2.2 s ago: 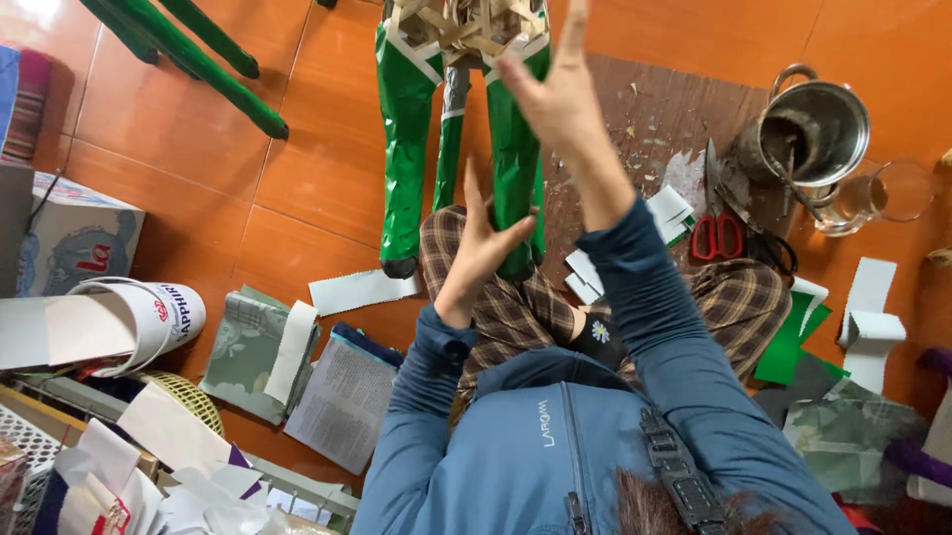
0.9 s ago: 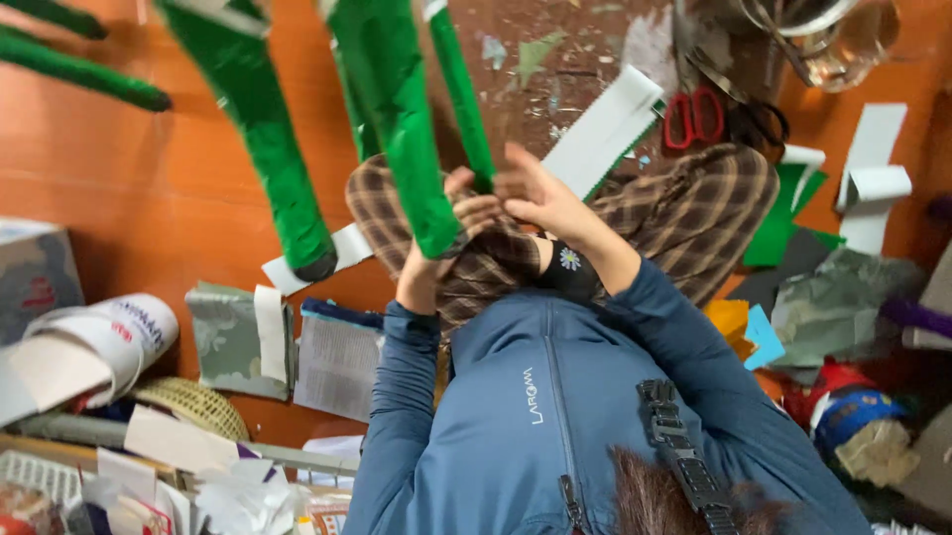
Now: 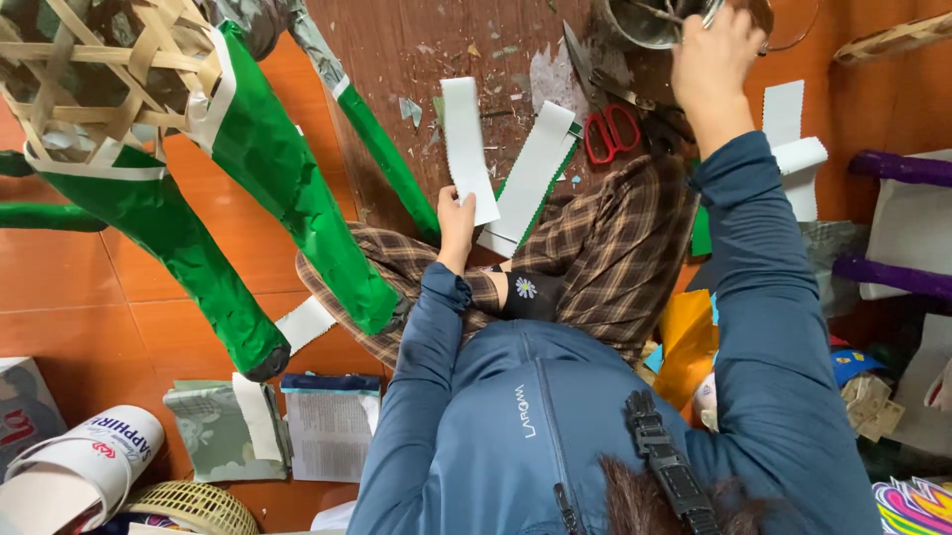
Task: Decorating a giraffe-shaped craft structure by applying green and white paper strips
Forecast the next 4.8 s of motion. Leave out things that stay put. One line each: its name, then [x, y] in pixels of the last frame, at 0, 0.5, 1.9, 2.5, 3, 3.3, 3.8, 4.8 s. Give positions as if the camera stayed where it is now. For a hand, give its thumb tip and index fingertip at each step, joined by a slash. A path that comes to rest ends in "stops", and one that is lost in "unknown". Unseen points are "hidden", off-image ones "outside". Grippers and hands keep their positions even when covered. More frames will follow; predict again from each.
green paper strip with white back: [466, 149] [460, 158] [450, 173] [455, 158] [453, 164] [455, 167] [444, 151] [478, 145]
wooden glue brush: [665, 15] [671, 7] [457, 195] [508, 251] [444, 135] [456, 145] [498, 213] [691, 39]
left hand: [473, 195]/[464, 189] [470, 197]/[469, 193] [469, 202]/[470, 197] [466, 189]/[463, 185] [464, 197]/[464, 192] [464, 200]/[464, 193] [446, 158]/[452, 149] [453, 121]/[461, 116]
right hand: [677, 39]/[695, 25] [693, 43]/[700, 28] [514, 228]/[498, 202] [550, 277]/[541, 266] [493, 176]/[475, 149] [498, 184]/[479, 158] [545, 255]/[532, 237] [504, 172]/[489, 150]

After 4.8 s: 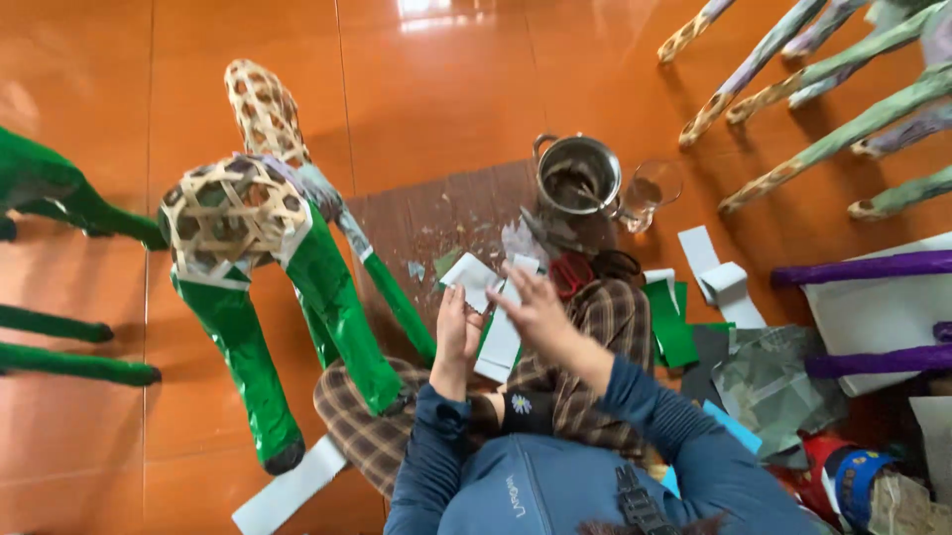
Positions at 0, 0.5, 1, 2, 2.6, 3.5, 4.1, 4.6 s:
green paper strip with white back: [473, 279] [499, 295] [492, 336] [328, 248] [327, 243] [328, 247] [328, 256] [255, 304]
left hand: [459, 284]/[464, 280] [475, 306]/[476, 295] [446, 392]/[446, 392] [236, 304]/[244, 302] [221, 285]/[234, 286] [194, 304]/[215, 277] [190, 347]/[231, 310] [467, 436]/[469, 427]
right hand: [499, 306]/[484, 291] [505, 316]/[499, 318] [489, 353]/[477, 335] [383, 219]/[391, 232] [380, 214]/[389, 232] [398, 240]/[384, 200] [413, 256]/[394, 221] [548, 313]/[537, 307]

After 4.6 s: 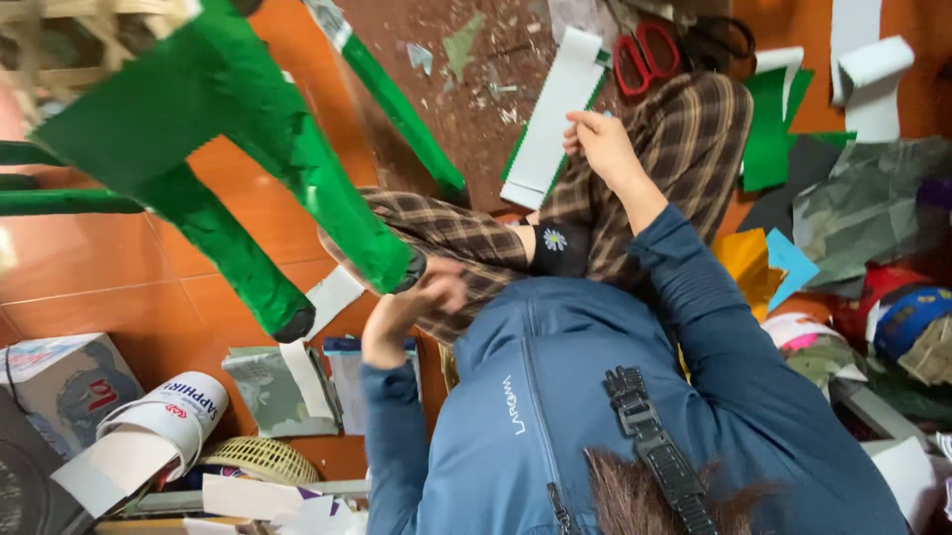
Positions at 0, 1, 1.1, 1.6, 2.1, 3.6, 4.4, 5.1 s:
green paper strip with white back: [553, 114] [576, 78] [578, 81] [521, 78] [518, 92] [513, 101] [518, 103] [521, 91]
wooden glue brush: outside outside outside outside [505, 53] [484, 59] [539, 94] outside
left hand: [454, 281]/[458, 268] [528, 137]/[526, 132] [530, 137]/[527, 133] [523, 143]/[523, 128] [529, 148]/[526, 131] [521, 145]/[519, 146] [523, 147]/[521, 148] [514, 95]/[521, 92]
right hand: [575, 127]/[562, 117] outside outside outside [578, 89]/[557, 71] [549, 95]/[529, 84] [602, 131]/[580, 112] [543, 115]/[535, 113]

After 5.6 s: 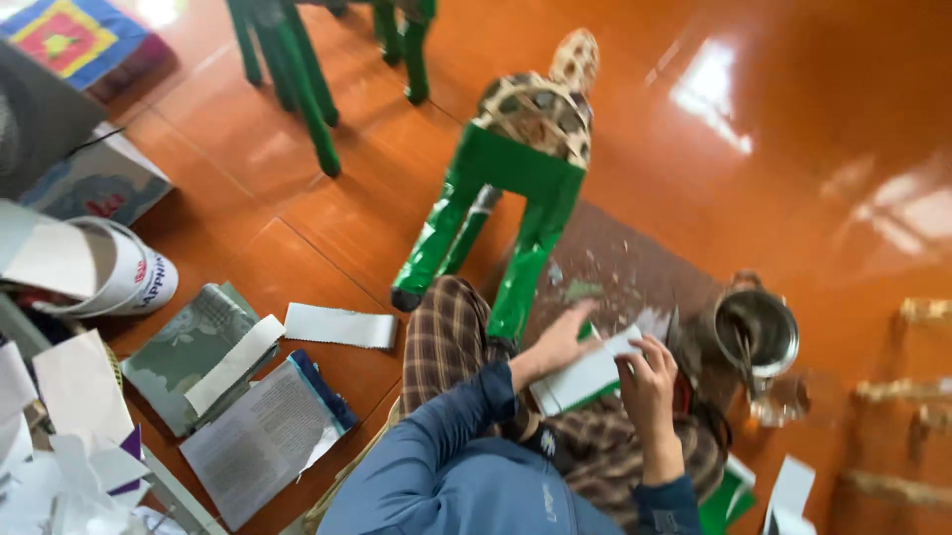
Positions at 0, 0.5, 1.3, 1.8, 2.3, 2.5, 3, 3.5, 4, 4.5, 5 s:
green paper strip with white back: [607, 340] [614, 334] [574, 130] [580, 141] [582, 137] [579, 139] [549, 135] [557, 137] [565, 125] [535, 144] [535, 144]
left hand: [604, 346]/[597, 317] [598, 327]/[599, 318] [484, 105]/[478, 57] [498, 117]/[512, 96] [499, 120]/[512, 98] [500, 121]/[513, 98] [486, 125]/[498, 104] [488, 127]/[487, 104] [484, 118]/[484, 112] [580, 364]/[591, 356] [569, 380]/[564, 362]
right hand: [613, 357]/[616, 359] [613, 345]/[618, 324] [662, 162]/[651, 176] [653, 170]/[647, 182] [648, 167]/[647, 178] [643, 167]/[654, 161] [617, 174]/[619, 148] [621, 176]/[627, 150] [618, 176]/[635, 153] [573, 336]/[568, 326] [594, 387]/[593, 371]

